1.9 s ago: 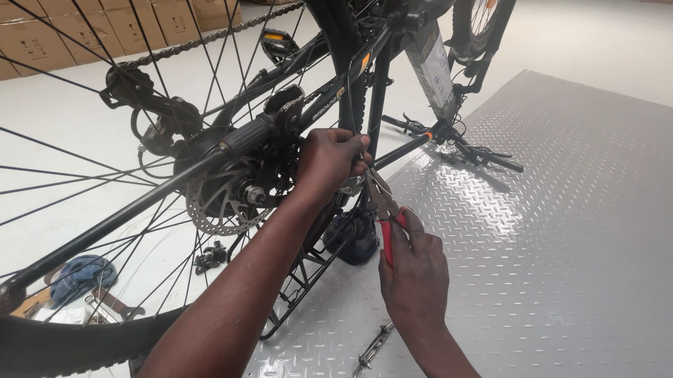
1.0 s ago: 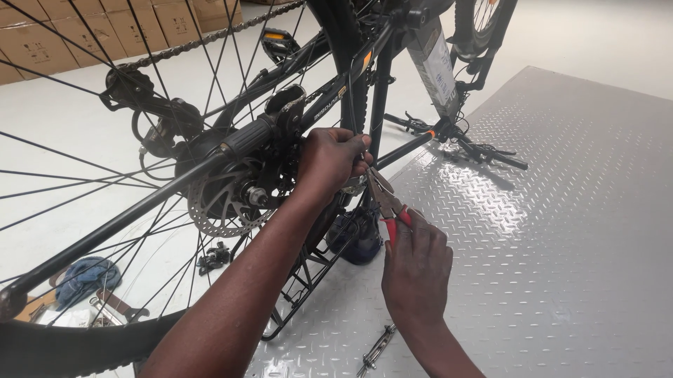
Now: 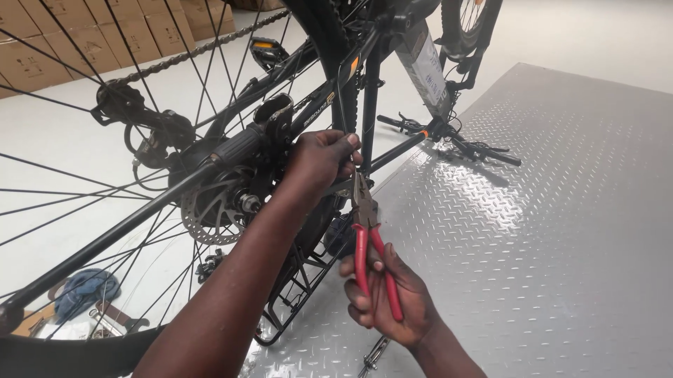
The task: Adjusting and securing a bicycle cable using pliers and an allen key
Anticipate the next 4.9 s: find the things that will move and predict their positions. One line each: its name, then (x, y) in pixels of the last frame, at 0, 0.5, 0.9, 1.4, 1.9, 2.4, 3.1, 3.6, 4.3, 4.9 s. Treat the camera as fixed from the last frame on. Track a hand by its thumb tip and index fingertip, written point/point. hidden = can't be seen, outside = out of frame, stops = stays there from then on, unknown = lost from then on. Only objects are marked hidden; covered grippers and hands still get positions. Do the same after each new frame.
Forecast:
red-handled pliers: (368, 233) (385, 249) (386, 211) (387, 213) (388, 215) (385, 214) (373, 238) (359, 245) (380, 215) (378, 216)
right hand: (388, 245)/(378, 270) (382, 284)/(386, 255) (392, 256)/(389, 213) (395, 262)/(391, 214) (396, 261)/(390, 221) (402, 254)/(390, 214) (381, 289)/(376, 266) (368, 302)/(341, 256) (397, 242)/(389, 213) (395, 242)/(388, 215)

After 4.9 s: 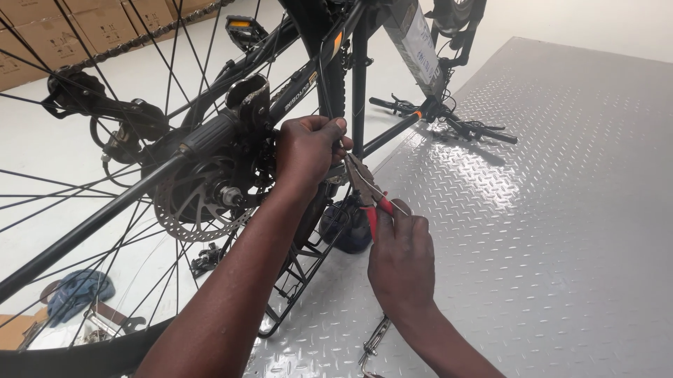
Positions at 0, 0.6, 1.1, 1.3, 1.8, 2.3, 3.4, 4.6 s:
red-handled pliers: (372, 203) (367, 210) (380, 208) (382, 204) (378, 205) (379, 205) (374, 223) (383, 202)
right hand: (391, 229)/(382, 201) (371, 262)/(354, 219) (377, 226)/(378, 210) (378, 222)/(381, 211) (380, 234)/(381, 218) (380, 237)/(379, 218) (363, 276)/(340, 246) (385, 231)/(383, 210)

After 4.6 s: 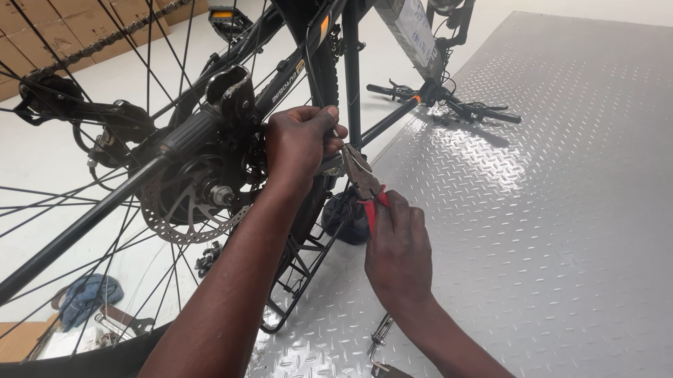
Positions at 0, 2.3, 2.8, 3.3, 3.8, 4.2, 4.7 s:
red-handled pliers: (370, 196) (393, 333) (390, 359) outside stops
thin silver brake cable: (335, 132) (276, 155) (273, 160) (281, 168) (275, 181) (279, 182) (249, 182)
left hand: (334, 111)/(336, 118) (288, 167)/(292, 160) (294, 184)/(297, 179) (307, 205)/(310, 209) (302, 218)/(304, 227) (304, 238)/(306, 247) (274, 229)/(278, 235)
right hand: (380, 224)/(378, 203) (396, 354)/(408, 323) (321, 135)/(315, 126) (276, 123)/(277, 134) (278, 139)/(279, 143) (290, 155)/(291, 157) (270, 175)/(270, 168)

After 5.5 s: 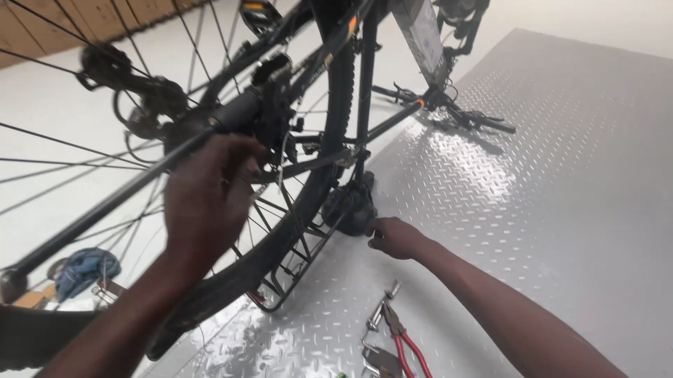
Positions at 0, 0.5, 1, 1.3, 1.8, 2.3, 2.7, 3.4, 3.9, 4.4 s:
bunch of silver allen keys: (382, 308) (382, 308) (382, 308) (382, 308) (382, 308) (375, 312) (397, 324) (306, 248) (309, 233) (316, 240)
left hand: (249, 161)/(260, 147) (279, 187)/(278, 186) (260, 191)/(278, 201) (268, 200)/(281, 212) (289, 224)/(294, 227) (288, 231)/(291, 235) (285, 271)/(299, 270) (334, 271)/(333, 265) (320, 236)/(330, 219) (316, 254)/(327, 253)
right hand: (370, 243)/(367, 236) (390, 318)/(378, 307) (385, 324)/(385, 318) (375, 347)/(371, 340) (369, 370)/(360, 349) (394, 325)/(378, 316) (380, 321)/(380, 320) (325, 213)/(319, 195) (320, 217)/(318, 183) (304, 245)/(314, 226)

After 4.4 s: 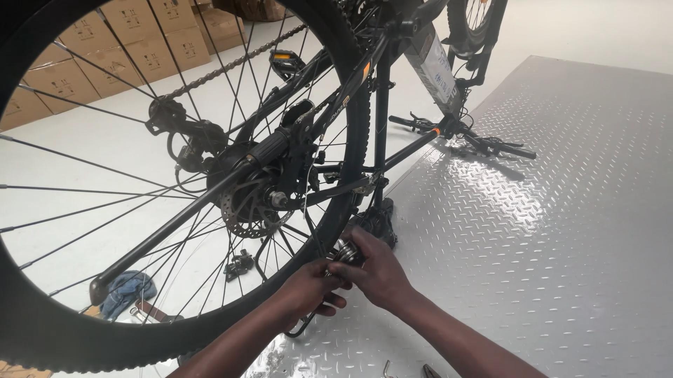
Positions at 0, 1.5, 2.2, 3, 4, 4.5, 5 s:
bunch of silver allen keys: (343, 253) (374, 212) (368, 232) (346, 196) (359, 216) (357, 220) (358, 205)
left hand: (341, 275)/(350, 274) (324, 300)/(313, 296) (315, 254)/(311, 254) (296, 252)/(300, 254) (314, 252)/(316, 246) (305, 250)/(306, 255) (296, 217)/(294, 196)
right hand: (330, 266)/(339, 249) (348, 243)/(319, 227) (320, 245)/(317, 241) (320, 205)/(327, 219) (316, 243)/(320, 249) (311, 252)/(316, 243) (326, 210)/(327, 214)

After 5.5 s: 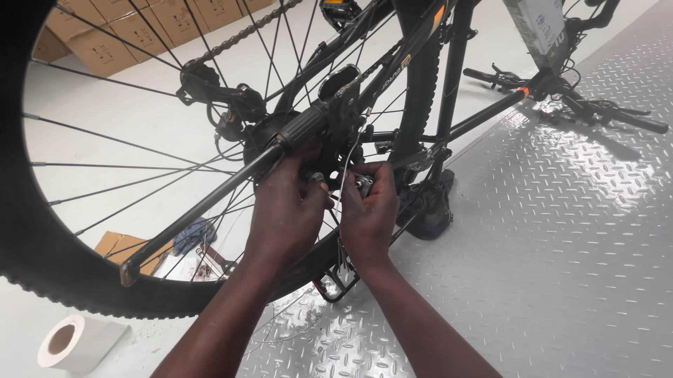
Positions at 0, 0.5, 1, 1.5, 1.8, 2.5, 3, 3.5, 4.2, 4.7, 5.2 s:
bunch of silver allen keys: (362, 187) (352, 187) (349, 188) (351, 190) (350, 183) (350, 184) (352, 183) (351, 183) (352, 185) (356, 185) (344, 220)
left hand: (317, 181)/(317, 145) (301, 181)/(314, 147) (299, 187)/(310, 144) (297, 189)/(310, 145) (296, 189)/(311, 142) (295, 193)/(314, 148) (297, 195)/(314, 149) (297, 195)/(315, 152) (301, 191)/(310, 181) stops
right hand: (351, 174)/(353, 174) (342, 177)/(344, 184) (342, 173)/(343, 180) (349, 178)/(342, 179) (347, 171)/(343, 175) (343, 171)/(348, 171) (343, 174)/(350, 173) (344, 173)/(351, 175) (346, 170)/(353, 176) (355, 191)/(365, 164) (350, 177)/(346, 173)

